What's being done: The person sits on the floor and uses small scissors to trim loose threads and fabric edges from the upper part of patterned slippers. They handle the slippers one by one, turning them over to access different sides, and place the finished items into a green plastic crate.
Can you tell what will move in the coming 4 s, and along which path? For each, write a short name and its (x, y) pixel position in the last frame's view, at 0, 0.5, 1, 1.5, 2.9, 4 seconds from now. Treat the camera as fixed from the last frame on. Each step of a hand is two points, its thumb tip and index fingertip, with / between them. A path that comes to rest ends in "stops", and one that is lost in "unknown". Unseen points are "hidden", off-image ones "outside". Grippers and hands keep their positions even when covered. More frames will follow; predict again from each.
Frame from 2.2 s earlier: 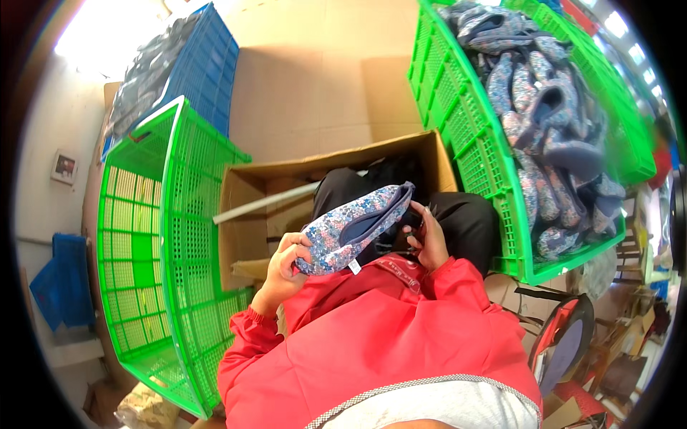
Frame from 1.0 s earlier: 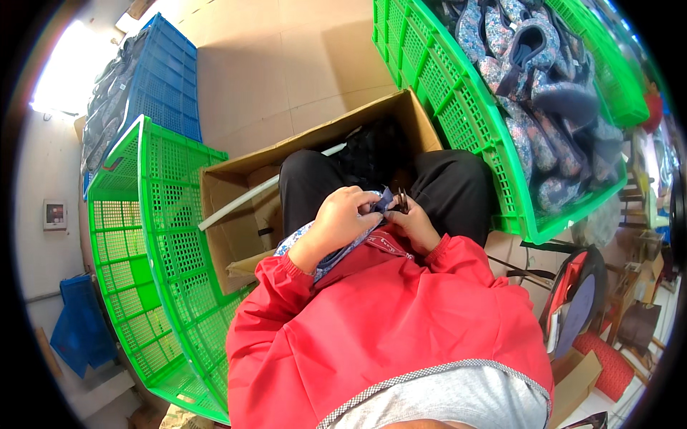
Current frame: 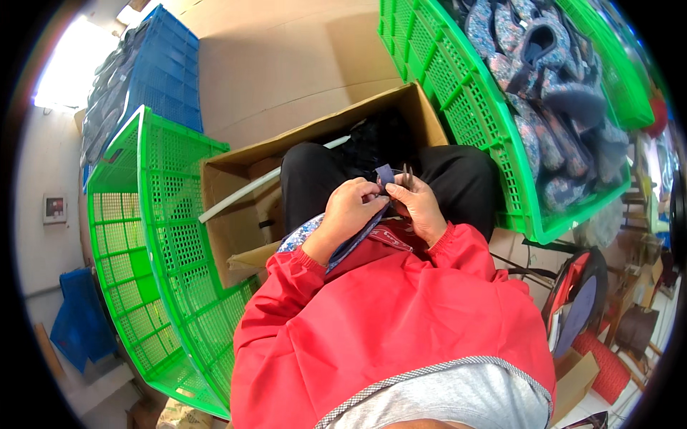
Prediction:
floral slipper with navy lining: (341, 242) (329, 227) (348, 237) (360, 243) (337, 231) (327, 186)
small black thread scissors: (408, 179) (425, 183) (422, 181) (424, 182) (403, 178) hidden
left hand: (383, 201)/(378, 194) (369, 241)/(367, 228) (269, 249)/(270, 242) (283, 295)/(285, 297) (289, 265)/(291, 271) (243, 177)/(245, 173)
right hand: (389, 186)/(394, 184) (409, 185)/(407, 181) (410, 185)/(407, 178) (410, 189)/(408, 182) (389, 185)/(391, 186) (368, 134)/(369, 132)

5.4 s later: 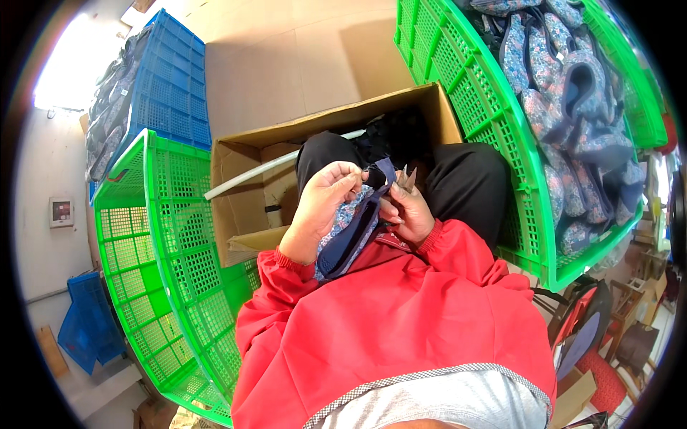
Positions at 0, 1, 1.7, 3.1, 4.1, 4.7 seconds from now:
small black thread scissors: (407, 181) (402, 173) (395, 176) (385, 208) (387, 204) (388, 191)
left hand: (356, 175)/(361, 172) (356, 183)/(355, 187) (372, 170)/(369, 174) (375, 185)/(370, 191) (377, 174)/(376, 180) (385, 175)/(375, 182)
right hand: (396, 182)/(383, 177) (418, 157)/(400, 156) (373, 192)/(373, 185) (388, 207)/(386, 207) (387, 196)/(389, 203) (383, 190)/(387, 199)

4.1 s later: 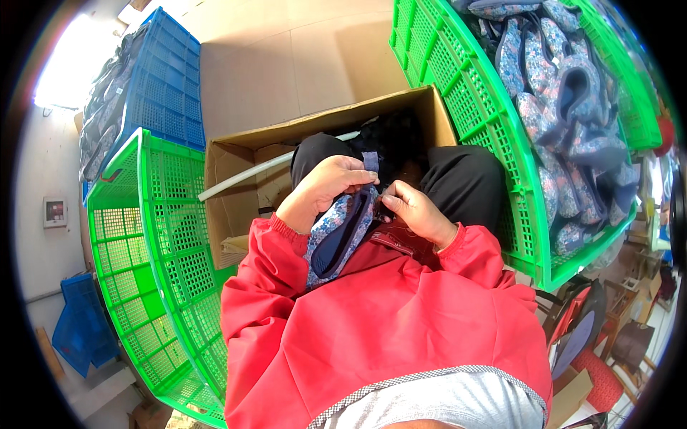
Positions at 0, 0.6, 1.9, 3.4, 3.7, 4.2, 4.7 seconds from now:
small black thread scissors: (382, 206) (384, 193) (390, 186) hidden hidden hidden hidden
right hand: (383, 198)/(384, 204) (379, 192)/(383, 201) (394, 184)/(392, 194) (357, 164)/(356, 164) (362, 167)/(360, 165) (365, 170)/(361, 167) (369, 175)/(365, 170)

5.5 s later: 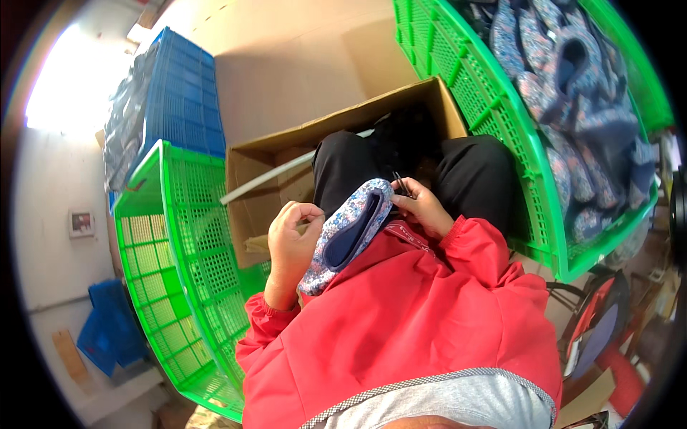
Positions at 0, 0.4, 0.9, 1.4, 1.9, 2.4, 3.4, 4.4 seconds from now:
floral slipper with navy lining: (346, 233) (357, 218) (366, 211) (363, 201) stops
small black thread scissors: (401, 187) (403, 185) (401, 179) (393, 182) (389, 193) (385, 182) (383, 191) (393, 192)
left hand: (317, 220)/(316, 216) (353, 219)/(345, 205) (366, 207)/(350, 189) (367, 205)/(356, 200) (360, 200)/(353, 196) (363, 204)/(367, 195) (366, 207)/(368, 199) (368, 209)/(371, 202)
right hand: (392, 198)/(391, 189) (391, 195)/(391, 186) (386, 190)/(389, 179) (383, 200)/(379, 177) (379, 204)/(378, 189) (379, 191)/(375, 176) (385, 196)/(379, 190) (391, 193)/(384, 187)

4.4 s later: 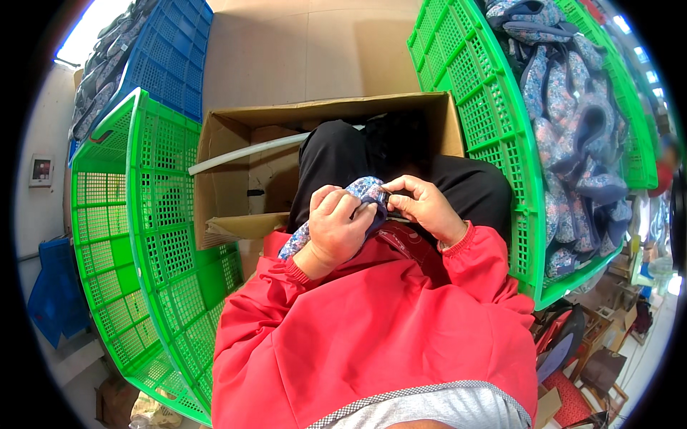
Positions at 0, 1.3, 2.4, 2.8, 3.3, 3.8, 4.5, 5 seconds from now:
floral slipper with navy lining: (363, 202) (355, 209) (362, 214) (381, 189) (377, 232) (387, 239) (371, 187) (343, 208)
small black thread scissors: (393, 199) hidden hidden hidden (399, 171) (408, 190) (408, 195) (392, 202)
left hand: (366, 214)/(373, 208) (362, 211)/(364, 192) (368, 188)/(367, 171) (381, 138)/(385, 106) (363, 200)/(366, 189) (370, 217)/(395, 217) (374, 191)/(363, 145) (332, 192)/(321, 169)
right hand: (391, 201)/(383, 193) (378, 201)/(382, 187) (376, 191)/(383, 167) (408, 128)/(411, 113) (399, 198)/(397, 192) (401, 213)/(392, 207) (395, 198)/(377, 187) (368, 215)/(382, 211)

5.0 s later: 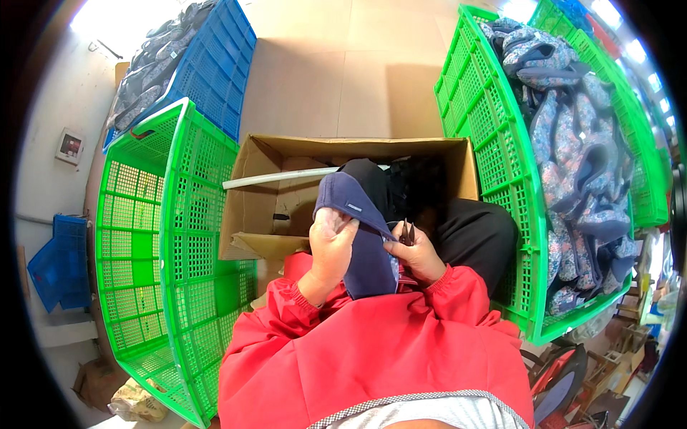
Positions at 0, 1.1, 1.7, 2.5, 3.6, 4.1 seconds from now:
floral slipper with navy lining: (363, 236) (365, 240) (365, 238) (364, 227) (380, 218) (364, 270)
small black thread scissors: (407, 235) (399, 244) (403, 246) (400, 234) (420, 231) (482, 230)
left hand: (355, 220)/(347, 199) (348, 249)/(339, 239) (336, 243)/(329, 246) (345, 225)/(341, 218) (357, 270)/(350, 247) (318, 257)/(331, 236)
right hand: (384, 245)/(397, 242) (383, 247)/(395, 251) (389, 244)/(397, 250) (388, 233)/(394, 239) (400, 229)/(406, 219) (460, 231)/(462, 215)

